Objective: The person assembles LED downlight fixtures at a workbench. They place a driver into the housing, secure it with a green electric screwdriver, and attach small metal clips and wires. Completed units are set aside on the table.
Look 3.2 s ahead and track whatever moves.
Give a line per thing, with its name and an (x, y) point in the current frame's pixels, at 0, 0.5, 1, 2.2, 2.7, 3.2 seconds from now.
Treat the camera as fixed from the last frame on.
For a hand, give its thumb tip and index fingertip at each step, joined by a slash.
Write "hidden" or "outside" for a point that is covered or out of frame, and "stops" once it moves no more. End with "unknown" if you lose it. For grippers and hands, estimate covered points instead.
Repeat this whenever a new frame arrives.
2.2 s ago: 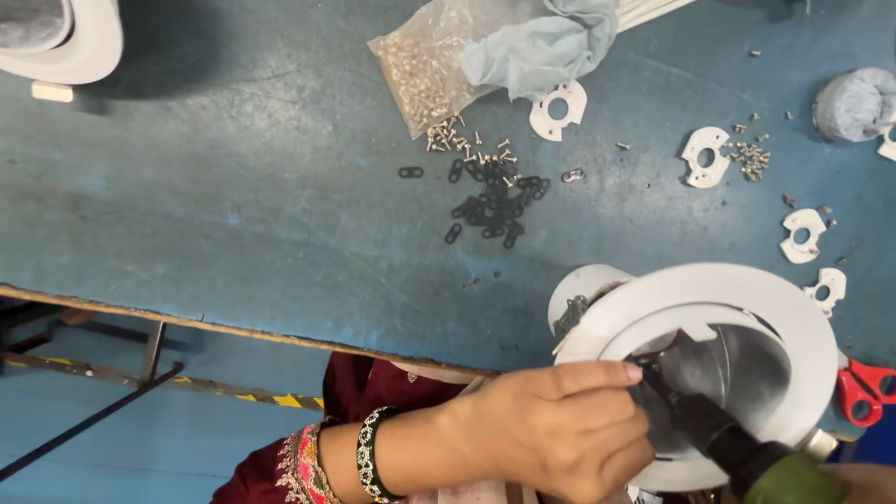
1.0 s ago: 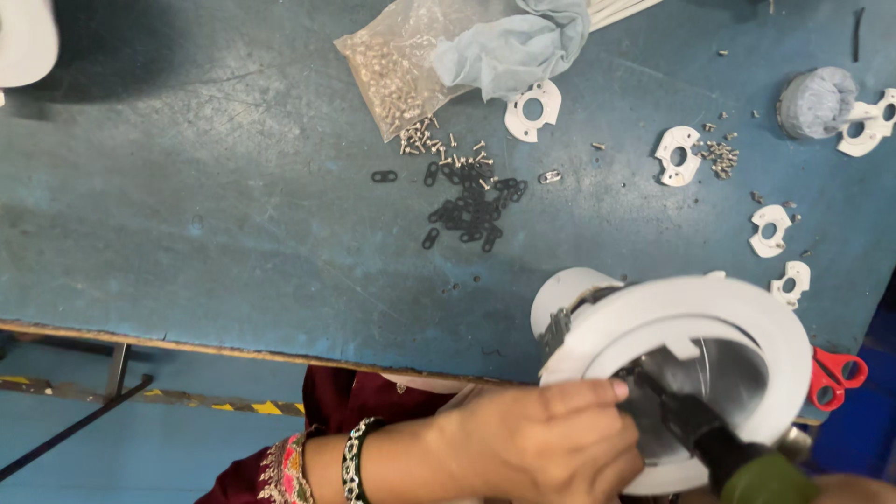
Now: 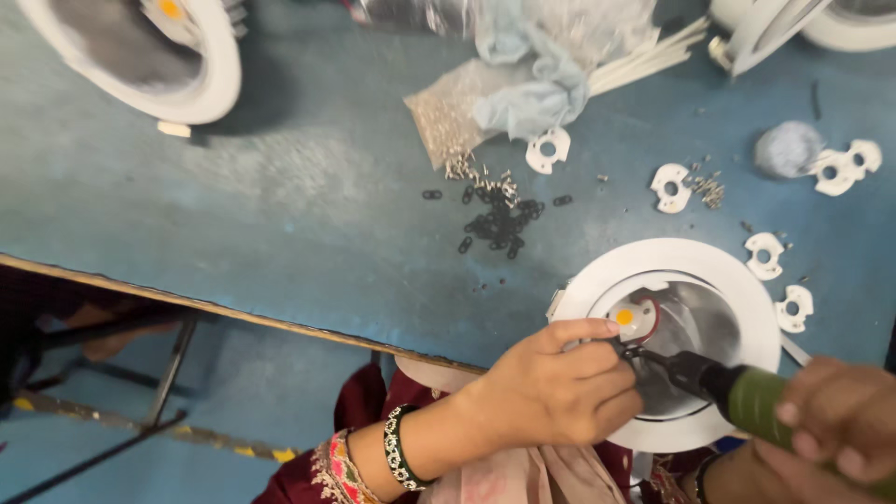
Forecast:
white LED downlight: (664, 343) (655, 373) (631, 348) outside outside outside
green electric screwdriver: (770, 403) outside hidden hidden hidden hidden
roll of tape: hidden hidden hidden (576, 330) (595, 349) (594, 348)
left hand: (615, 393)/(609, 402) (620, 434)/(625, 434) (612, 427)/(642, 432) outside outside (528, 74)/(535, 32)
right hand: (760, 445)/(840, 427) (845, 421)/outside (688, 402)/(749, 359) (600, 360)/(633, 318) (615, 380)/(650, 342) (620, 388)/(645, 349)

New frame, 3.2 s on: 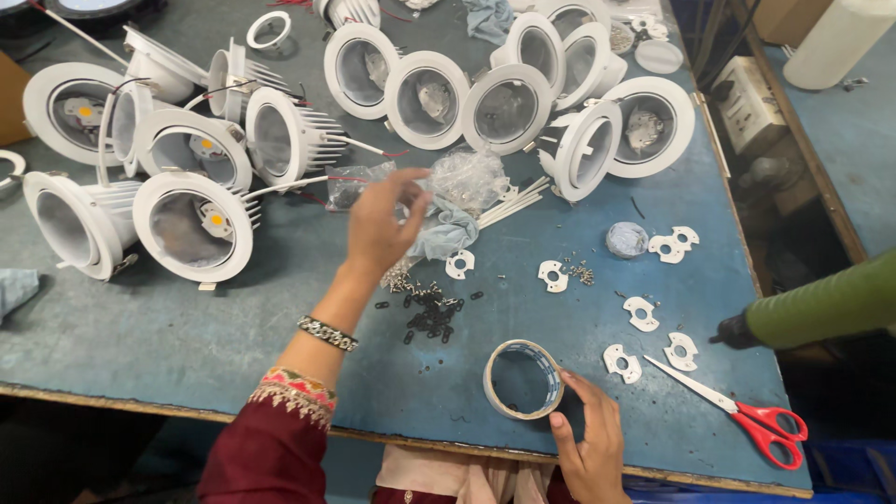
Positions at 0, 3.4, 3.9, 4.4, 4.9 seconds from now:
white LED downlight: (350, 11) (350, 11) (371, 11) (375, 51) (404, 102)
white finned downlight housing: (427, 99) (404, 49) (466, 123) stops
white finned downlight housing: (361, 70) outside (486, 73) stops
left hand: (425, 194)/(421, 173) (431, 92)/(427, 57) (373, 10)/outside (381, 66)/(363, 50) (419, 106)/(403, 94)

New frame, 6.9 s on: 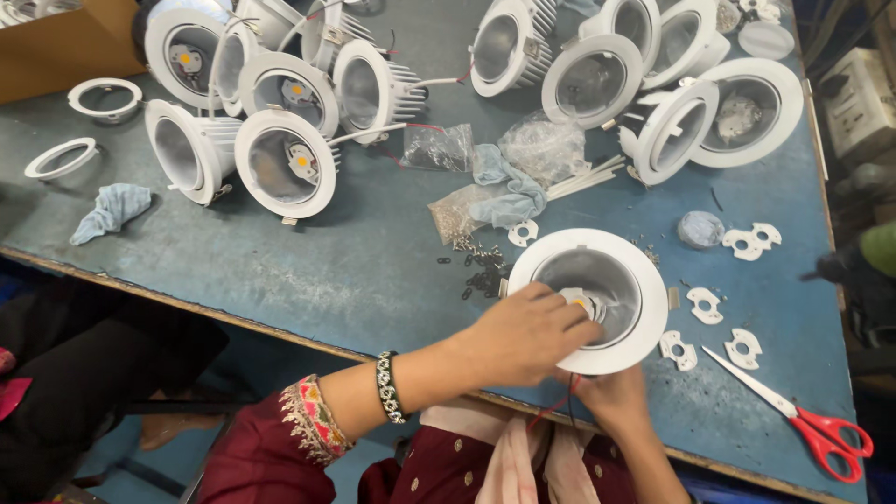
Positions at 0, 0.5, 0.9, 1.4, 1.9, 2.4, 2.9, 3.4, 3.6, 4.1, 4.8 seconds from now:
white LED downlight: (588, 300) (592, 298) (600, 299) (598, 296) (602, 283) stops
left hand: (563, 354)/(590, 335) (556, 341)/(573, 337) (562, 343)/(567, 339) (564, 339)/(575, 335) (544, 368)/(614, 313) (514, 368)/(526, 360) (541, 364)/(557, 358) (570, 181)/(575, 185) (563, 184)/(567, 173) (539, 198)/(542, 191) (500, 172)/(492, 169)
right hand: (552, 369)/(577, 336) (551, 356)/(576, 323) (550, 353)/(577, 315) (540, 358)/(562, 335) (569, 365)/(603, 325) (713, 372)/(728, 356) (652, 369)/(661, 353) (644, 384)/(654, 366) (637, 377)/(648, 361) (634, 378)/(644, 366) unknown

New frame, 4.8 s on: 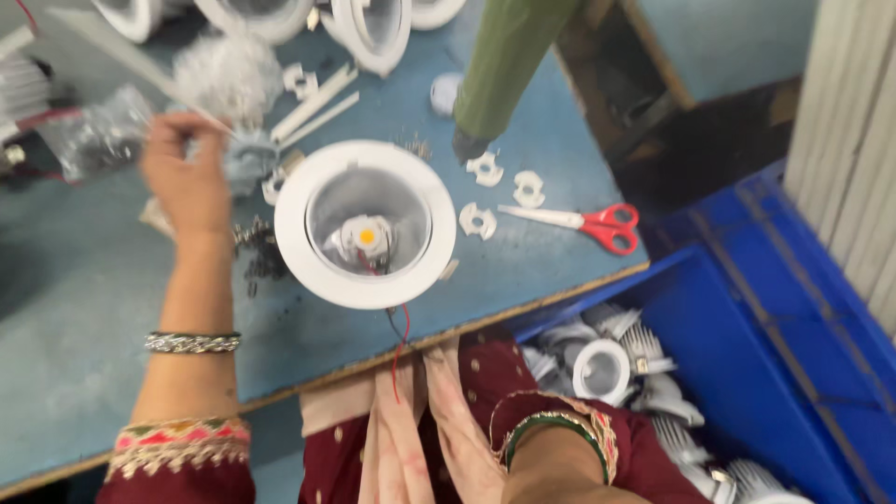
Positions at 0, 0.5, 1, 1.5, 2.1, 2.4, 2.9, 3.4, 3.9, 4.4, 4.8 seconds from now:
thin white wire sleeve: (147, 73) (219, 265) (240, 255) (462, 376) (475, 330) (468, 311) (472, 341) (540, 388) (537, 407) stops
left hand: (223, 123)/(212, 124) (289, 284)/(280, 278) (299, 287)/(292, 281) (433, 409)/(433, 392) (397, 295)/(421, 283) (395, 272)/(424, 263) (427, 335)/(448, 333) (455, 338)/(468, 337) stops

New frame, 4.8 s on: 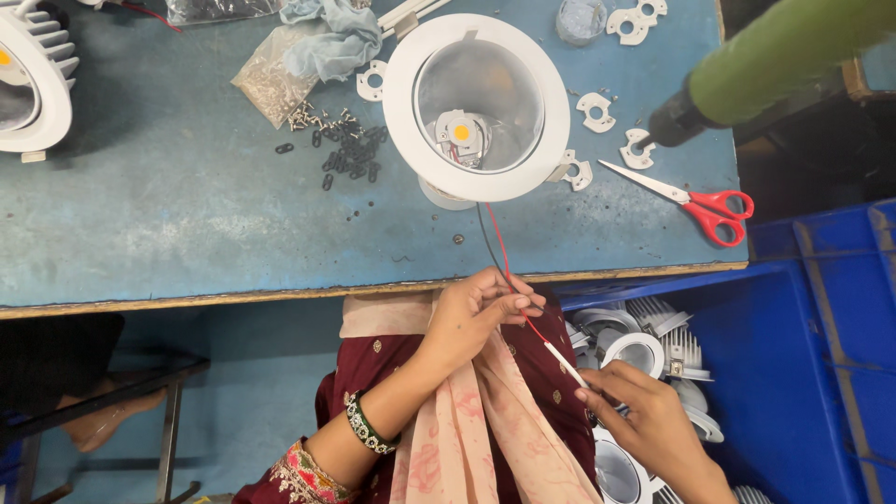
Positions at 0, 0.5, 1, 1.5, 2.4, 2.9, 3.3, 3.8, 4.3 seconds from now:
thin white wire sleeve: (581, 381) (577, 378) (571, 371) (569, 369) (547, 367) (527, 349) (519, 323) (507, 269) (519, 275)
left hand: (520, 298)/(526, 293) (519, 296)/(524, 293) (517, 300)/(523, 293) (513, 298)/(519, 294) (513, 299)/(519, 293) (492, 246)/(511, 243) (509, 244)/(521, 244) (411, 191)/(412, 171) (465, 166)/(470, 168)
right hand: (583, 395)/(583, 374) (575, 390)/(577, 369) (570, 383)/(573, 363) (568, 380)/(571, 362) (546, 372)/(535, 357) (529, 355)/(517, 340) (521, 327)/(507, 313) (510, 263)/(495, 254) (520, 247)/(504, 236)

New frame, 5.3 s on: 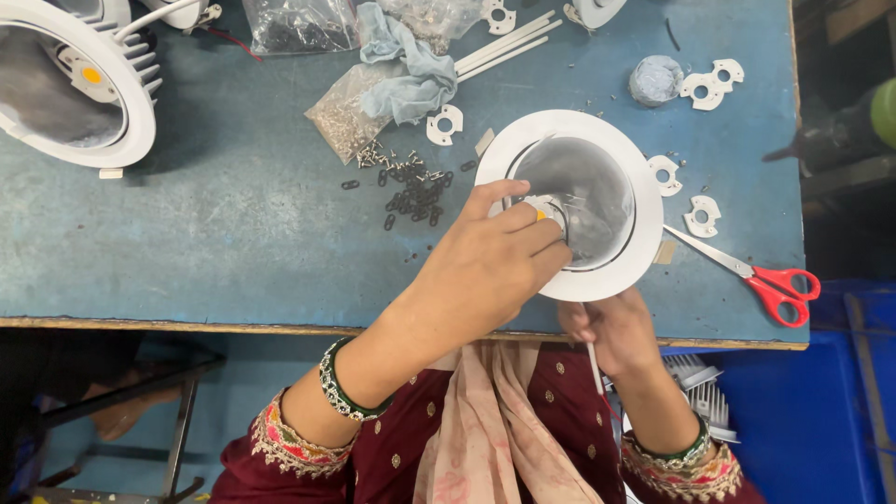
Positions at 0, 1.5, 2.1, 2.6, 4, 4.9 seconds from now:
green electric screwdriver: (861, 123) (861, 123) (861, 123) (861, 123) (797, 197) (795, 249)
white LED downlight: (568, 204) (558, 245) (554, 239) (566, 222) (563, 192) (568, 195)
thin white wire sleeve: (591, 350) (574, 375) (574, 363) (573, 352) stops
left hand: (540, 268)/(550, 264) (521, 285)/(530, 276) (525, 281)/(532, 273) (526, 276)/(547, 271) (531, 271)/(537, 265) (534, 271)/(538, 268)
right hand: (584, 285)/(577, 299) (569, 341)/(577, 321) (574, 333)/(570, 315) (747, 250)/(719, 240) outside/(839, 98) outside/(834, 175)

